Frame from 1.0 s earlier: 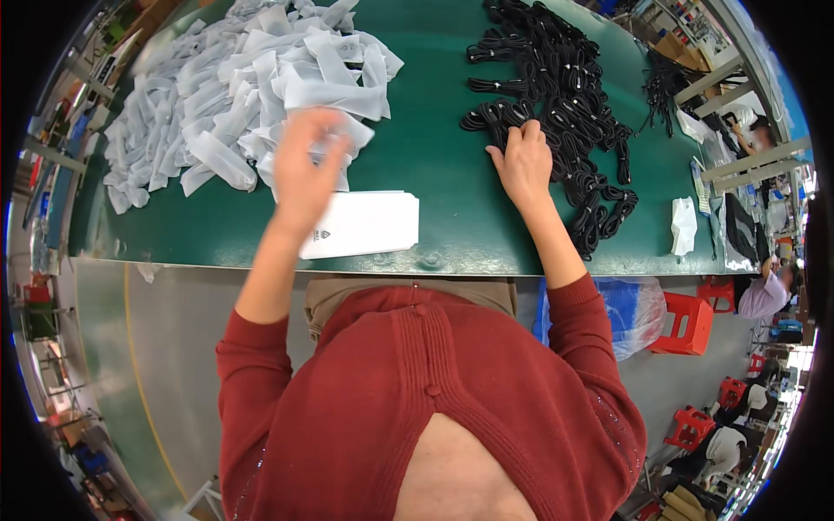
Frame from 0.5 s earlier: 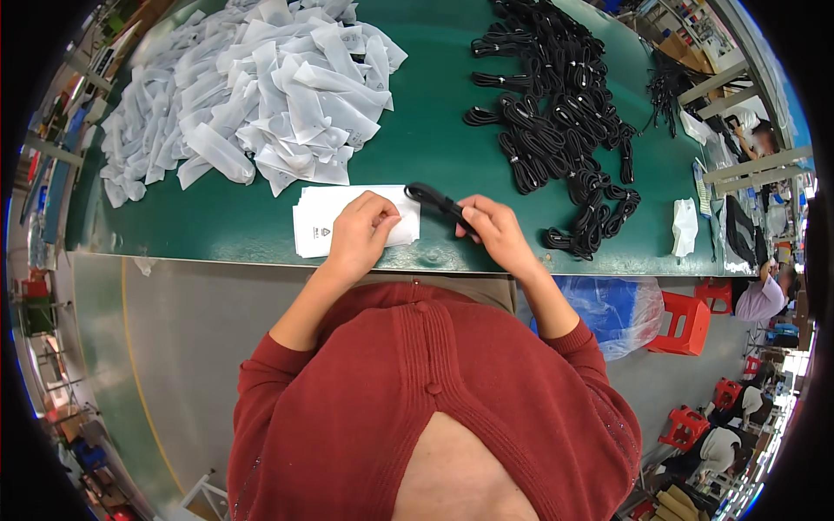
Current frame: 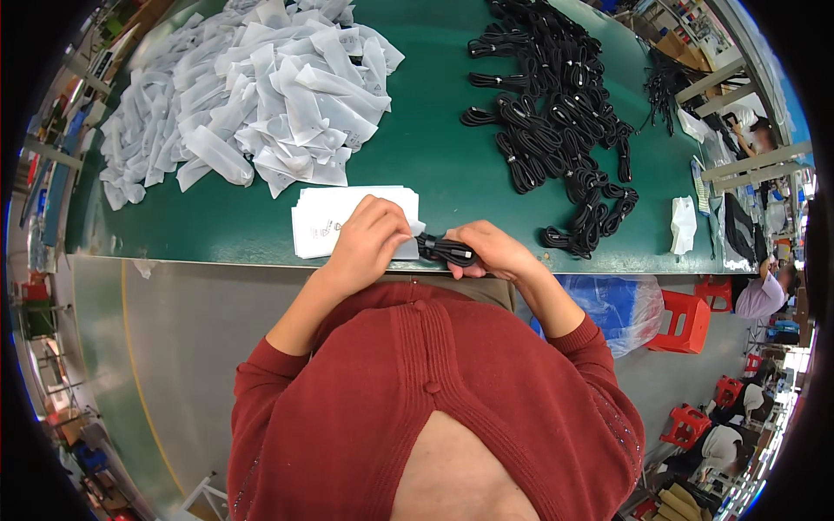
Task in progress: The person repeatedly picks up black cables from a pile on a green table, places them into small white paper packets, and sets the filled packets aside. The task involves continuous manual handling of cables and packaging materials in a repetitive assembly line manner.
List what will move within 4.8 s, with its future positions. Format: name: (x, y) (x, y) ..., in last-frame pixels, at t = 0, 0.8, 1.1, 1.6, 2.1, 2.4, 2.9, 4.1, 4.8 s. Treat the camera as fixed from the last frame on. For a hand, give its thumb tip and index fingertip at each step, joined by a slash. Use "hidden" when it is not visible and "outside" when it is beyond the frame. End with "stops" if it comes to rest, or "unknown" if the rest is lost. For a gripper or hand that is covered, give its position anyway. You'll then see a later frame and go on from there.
coiled black cable: (519, 163) (517, 158) (460, 177) (432, 228) (427, 224) hidden hidden hidden hidden
coiled black cable: hidden hidden hidden hidden hidden hidden (526, 132) (428, 230) hidden
white packet: (365, 227) (316, 101) (300, 101) (300, 101) (300, 101) hidden hidden hidden hidden
white packet: hidden (358, 219) (353, 220) (356, 221) (364, 217) (370, 144) (328, 92) stops
white packet: hidden hidden hidden hidden hidden (362, 219) (355, 220) (365, 221) (262, 65)
left hand: (401, 234)/(401, 231) (298, 110)/(290, 95) (402, 227)/(398, 215) (393, 221)/(390, 217) (397, 215)/(392, 209) (336, 119)/(342, 116) (402, 229)/(397, 217) (406, 223)/(404, 218) (218, 29)/(222, 22)
right hand: (449, 236)/(440, 257) (508, 175)/(525, 162) (475, 192)/(476, 188) (452, 234)/(453, 224) (423, 232)/(426, 212) (464, 180)/(474, 149) (518, 144)/(526, 144) (439, 218)/(426, 210) (521, 182)/(525, 167)

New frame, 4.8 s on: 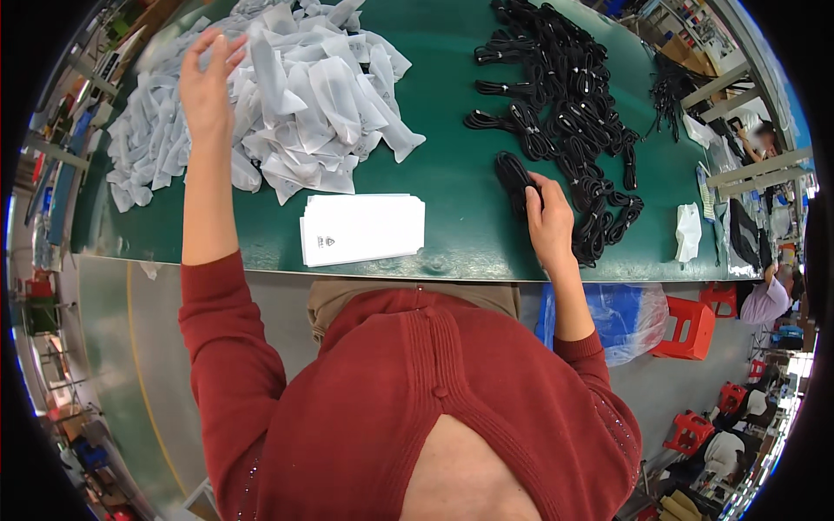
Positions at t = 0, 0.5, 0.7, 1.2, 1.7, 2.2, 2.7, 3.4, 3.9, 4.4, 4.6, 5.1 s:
coiled black cable: (515, 181) (459, 209) (449, 224) (441, 247) hidden hidden hidden hidden hidden hidden hidden hidden
coiled black cable: (516, 186) (516, 186) (516, 186) (516, 186) (516, 186) (467, 199) (436, 240) hidden hidden hidden hidden hidden
coiled black cable: (529, 132) (529, 132) (529, 132) (529, 132) (529, 132) (529, 132) (529, 132) (529, 129) (491, 135) (471, 175) (462, 179) (478, 182)
white packet: (268, 72) (278, 92) (278, 92) (278, 92) hidden hidden hidden hidden hidden hidden hidden hidden
white packet: (364, 229) (362, 230) (361, 230) (367, 226) (342, 138) (313, 117) (313, 117) (313, 117) hidden hidden hidden hidden
white packet: hidden hidden hidden hidden (364, 229) (361, 228) (365, 231) (303, 84) (311, 85) hidden hidden hidden
pile of filled white packets: (255, 103) (255, 103) (255, 103) (255, 103) (255, 103) (255, 103) (255, 103) (255, 103) (255, 103) (255, 103) (244, 92) (231, 90)
left hand: (223, 36)/(227, 29) (404, 232)/(400, 226) (396, 229)/(392, 226) (408, 238)/(406, 234) (308, 102)/(311, 96) (405, 233)/(403, 221) (403, 232)/(400, 228) (278, 65)/(285, 64) (296, 36)/(298, 37) (370, 147)/(374, 102) (366, 145)/(367, 109) (311, 122)/(310, 93)
right hand: (526, 191)/(530, 175) (464, 220)/(464, 200) (456, 237)/(457, 215) (450, 234)/(439, 238) (482, 196)/(498, 170) (487, 214)/(480, 200) (460, 245)/(447, 228) (516, 136)/(535, 119) (500, 148)/(493, 141) (480, 185)/(476, 163) (471, 190)/(466, 167) (485, 195)/(482, 173)

